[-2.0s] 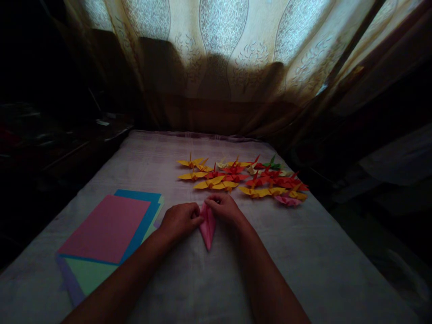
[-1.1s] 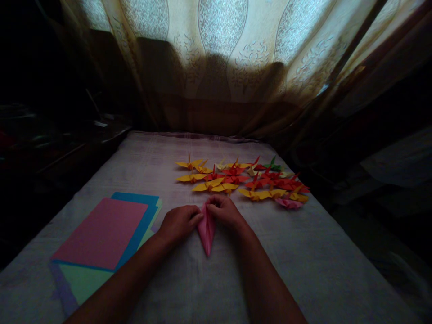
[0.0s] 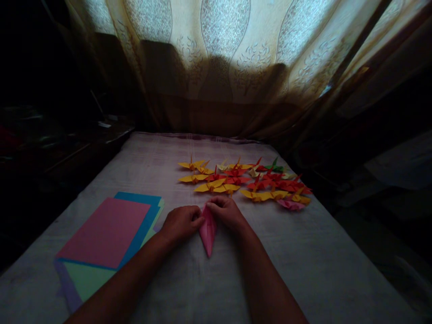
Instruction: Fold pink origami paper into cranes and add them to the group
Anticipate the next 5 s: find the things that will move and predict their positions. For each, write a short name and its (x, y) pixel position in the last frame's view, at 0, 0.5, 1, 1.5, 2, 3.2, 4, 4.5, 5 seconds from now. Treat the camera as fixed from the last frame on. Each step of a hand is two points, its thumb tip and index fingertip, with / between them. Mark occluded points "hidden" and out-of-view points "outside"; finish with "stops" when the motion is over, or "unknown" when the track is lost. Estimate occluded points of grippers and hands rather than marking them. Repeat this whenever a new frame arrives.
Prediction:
left hand: (202, 218)/(200, 222) (202, 206)/(203, 210) (201, 206)/(201, 213) (204, 210)/(204, 213) (205, 210)/(203, 214) (203, 218)/(205, 207) (213, 275)/(219, 244) (213, 297)/(219, 255) (219, 273)/(218, 256)

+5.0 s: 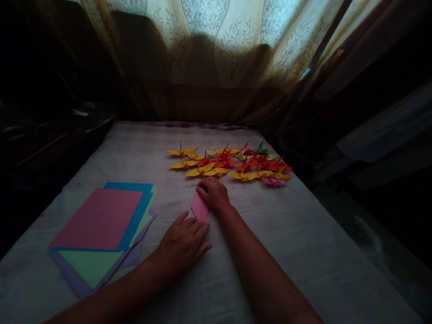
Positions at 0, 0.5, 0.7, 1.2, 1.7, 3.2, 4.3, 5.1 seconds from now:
left hand: (212, 243)/(211, 230) (200, 243)/(204, 229) (190, 238)/(196, 234) (190, 227)/(198, 220) (179, 224)/(189, 216) (190, 244)/(180, 223) (197, 235)/(200, 219) (200, 222)/(199, 223)
right hand: (199, 187)/(198, 187) (218, 211)/(210, 205) (207, 225)/(200, 211) (200, 219)/(198, 206) (199, 225)/(196, 206) (207, 218)/(210, 196) (212, 224)/(210, 213) (209, 224)/(206, 221)

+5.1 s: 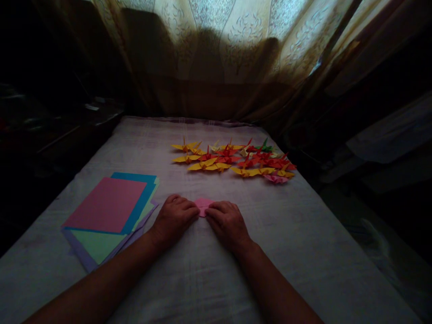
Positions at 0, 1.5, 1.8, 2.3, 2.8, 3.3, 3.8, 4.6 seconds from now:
left hand: (199, 214)/(198, 215) (197, 210)/(195, 213) (197, 210)/(194, 213) (197, 211)/(195, 212) (196, 212)/(195, 212) (190, 211)/(197, 209) (197, 216)/(201, 207) (192, 217)/(202, 208)
right hand: (208, 215)/(205, 213) (206, 208)/(208, 212) (206, 208)/(208, 212) (204, 209)/(209, 212) (212, 208)/(213, 211) (214, 207)/(211, 207) (210, 216)/(210, 219) (219, 204)/(206, 191)

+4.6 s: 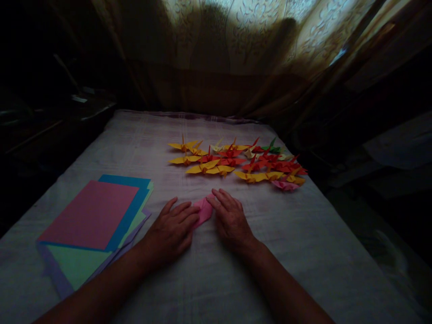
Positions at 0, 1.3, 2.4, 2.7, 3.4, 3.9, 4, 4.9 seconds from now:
left hand: (189, 230)/(201, 219) (194, 221)/(197, 218) (193, 217)/(194, 216) (190, 215)/(195, 216) (192, 218)/(197, 220) (195, 220)/(199, 218) (195, 223)/(199, 220) (192, 237)/(200, 217)
right hand: (221, 214)/(207, 199) (203, 222)/(201, 218) (205, 214)/(206, 217) (205, 214)/(206, 217) (204, 216)/(207, 214) (208, 216)/(207, 207) (210, 216)/(206, 206) (201, 233)/(204, 208)

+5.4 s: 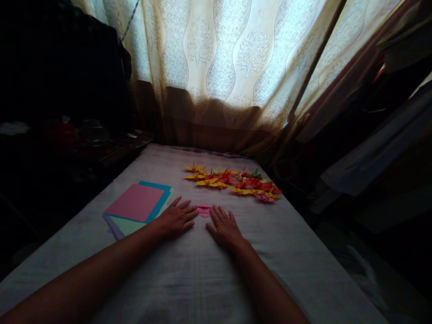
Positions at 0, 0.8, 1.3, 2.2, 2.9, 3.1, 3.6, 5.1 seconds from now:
left hand: (193, 223)/(200, 214) (203, 223)/(206, 212) (207, 217)/(202, 215) (204, 221)/(201, 217) (201, 220)/(203, 215) (200, 222)/(203, 216) (199, 210)/(201, 208) (200, 218)/(198, 221)

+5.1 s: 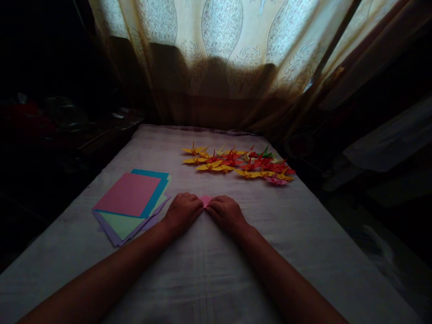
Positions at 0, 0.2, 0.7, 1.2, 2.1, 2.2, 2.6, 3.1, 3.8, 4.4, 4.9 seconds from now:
left hand: (202, 208)/(200, 211) (202, 207)/(200, 209) (203, 206)/(199, 208) (202, 206)/(199, 208) (199, 206)/(202, 206) (200, 207)/(206, 207) (198, 208)/(208, 208) (201, 206)/(203, 208) (211, 217)/(207, 202) (202, 211)/(209, 209) (207, 210)/(207, 211)
right hand: (207, 208)/(206, 210) (211, 206)/(209, 209) (213, 205)/(211, 208) (213, 205)/(211, 205) (217, 204)/(215, 207) (217, 205)/(215, 207) (217, 204)/(214, 206) (216, 203)/(212, 203) (218, 205)/(208, 200) (210, 209)/(208, 209) (212, 209)/(209, 208)

